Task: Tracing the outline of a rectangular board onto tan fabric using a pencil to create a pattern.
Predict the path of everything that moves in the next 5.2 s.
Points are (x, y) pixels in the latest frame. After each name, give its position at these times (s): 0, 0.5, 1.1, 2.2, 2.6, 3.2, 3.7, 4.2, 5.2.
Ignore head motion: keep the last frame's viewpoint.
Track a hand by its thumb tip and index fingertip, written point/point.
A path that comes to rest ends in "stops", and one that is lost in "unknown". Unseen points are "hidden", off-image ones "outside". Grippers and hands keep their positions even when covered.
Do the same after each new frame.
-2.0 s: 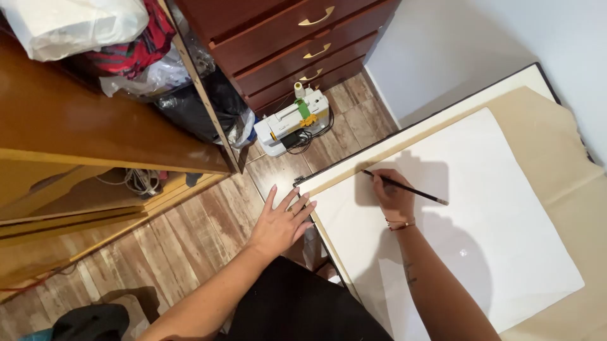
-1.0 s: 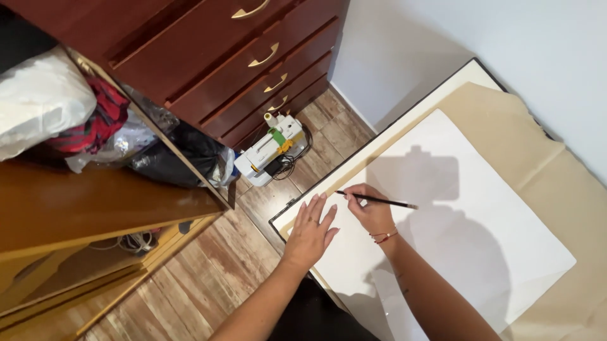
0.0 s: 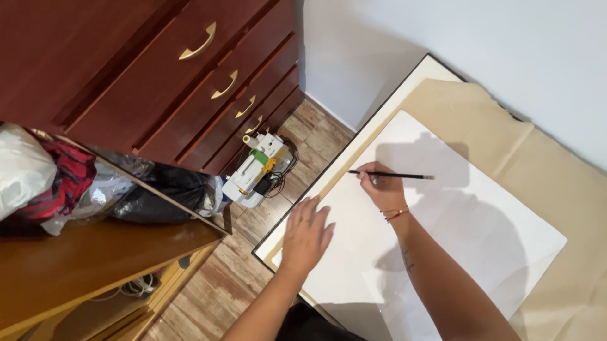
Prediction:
black pencil: (392, 174) (388, 175) (410, 150) (428, 134) (429, 134) (433, 130) (434, 128) (435, 129) (495, 178)
left hand: (333, 226)/(328, 208) (355, 203)/(351, 184) (354, 202)/(352, 184) (382, 175)/(379, 159) (391, 160)/(389, 141) (391, 160)/(389, 141) (404, 140)/(407, 131) (410, 141)/(406, 128) (416, 144)/(416, 119)
right hand: (361, 174)/(358, 172) (358, 174)/(355, 172) (380, 151)/(378, 147) (397, 130)/(397, 128) (400, 125)/(399, 124) (413, 113)/(411, 112) (414, 113)/(411, 111) (418, 116)/(415, 113) (471, 160)/(469, 157)

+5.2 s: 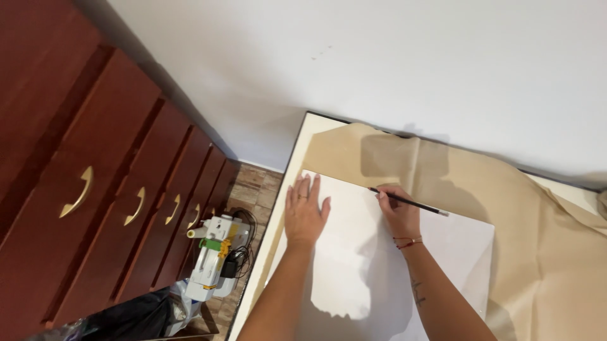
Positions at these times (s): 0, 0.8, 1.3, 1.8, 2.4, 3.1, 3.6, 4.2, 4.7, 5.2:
black pencil: (409, 202) (484, 233) (477, 227) (475, 227) (480, 223) (539, 235) (544, 241) (523, 256) (521, 299) outside
left hand: (329, 199)/(318, 176) (330, 198)/(319, 176) (324, 198)/(326, 179) (454, 245)/(454, 235) (456, 248)/(453, 235) (460, 249)/(470, 234) (477, 254)/(477, 234) (479, 280)/(478, 230) (486, 287)/(482, 233) (485, 281)/(483, 232)
right hand: (382, 193)/(380, 190) (455, 219)/(454, 216) (448, 215)/(446, 210) (452, 216)/(450, 211) (456, 216)/(454, 212) (501, 231)/(498, 227) (511, 235)/(508, 231) (505, 240)/(504, 235) (501, 280)/(500, 271) (492, 321)/(491, 314)

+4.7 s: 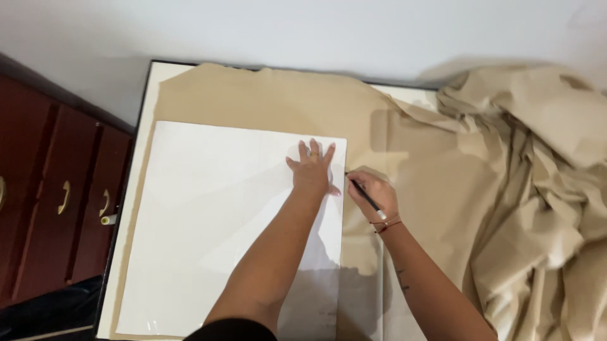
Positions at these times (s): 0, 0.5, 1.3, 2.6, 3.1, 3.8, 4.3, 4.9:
black pencil: (366, 196) (363, 242) (322, 304) (450, 336) (418, 331) (361, 286) outside outside
left hand: (339, 193)/(333, 147) (337, 189)/(333, 145) (340, 194)/(331, 144) (331, 272)/(335, 254) (334, 292)/(335, 255) (331, 323)/(336, 258) (328, 321)/(335, 257) (326, 320)/(333, 253)
right hand: (349, 184)/(348, 177) (345, 222)/(345, 217) (315, 289)/(318, 277) (441, 312)/(459, 305) (405, 303)/(395, 285) (347, 267)/(347, 262) (342, 320)/(343, 315) outside

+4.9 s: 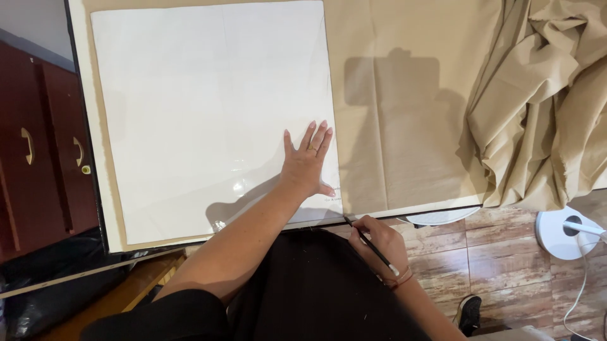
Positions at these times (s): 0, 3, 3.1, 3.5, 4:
black pencil: (372, 246) hidden hidden (473, 173) (442, 162)
white rectangular board: (221, 120) hidden (442, 149) (347, 127) (325, 116)
tan fabric: (408, 99) (254, 98) (241, 95) (222, 91) outside
left hand: (333, 196)/(329, 131) outside outside (112, 55)/(112, 38) (150, 11)/outside

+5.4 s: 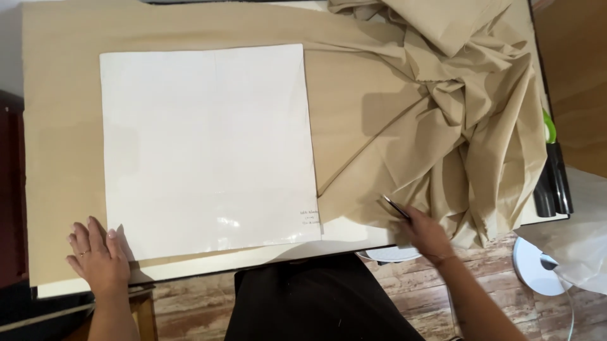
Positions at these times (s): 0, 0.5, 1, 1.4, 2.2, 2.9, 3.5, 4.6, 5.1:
black pencil: (400, 211) (418, 267) (431, 180) (433, 219) (467, 64) (536, 67) outside hidden hidden
tan fabric: (356, 123) (353, 128) (349, 128) (350, 125) (360, 125) (421, 123) (413, 65) hidden (338, 124)
left hand: (107, 230)/(91, 218) (114, 239)/(96, 222) (103, 242)/(83, 229) (104, 233)/(80, 222) (168, 155)/(160, 138) (391, 46)/(399, 9) outside unknown
right hand: (399, 226)/(401, 208) (418, 273)/(419, 280) (429, 168)/(429, 167) (425, 207)/(438, 197) (455, 72)/(484, 33) outside outside unknown

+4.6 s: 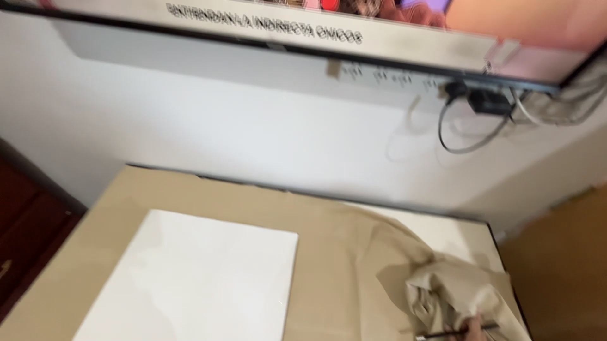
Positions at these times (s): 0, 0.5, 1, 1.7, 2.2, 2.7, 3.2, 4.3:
black pencil: hidden hidden outside outside outside (327, 283) (339, 247) outside
white rectangular board: (194, 294) (194, 294) (194, 294) (181, 312) (214, 308) (215, 309) (236, 287) (276, 309)
tan fabric: hidden (320, 295) (320, 295) (320, 295) (158, 297) (179, 254) (172, 233) (139, 289)

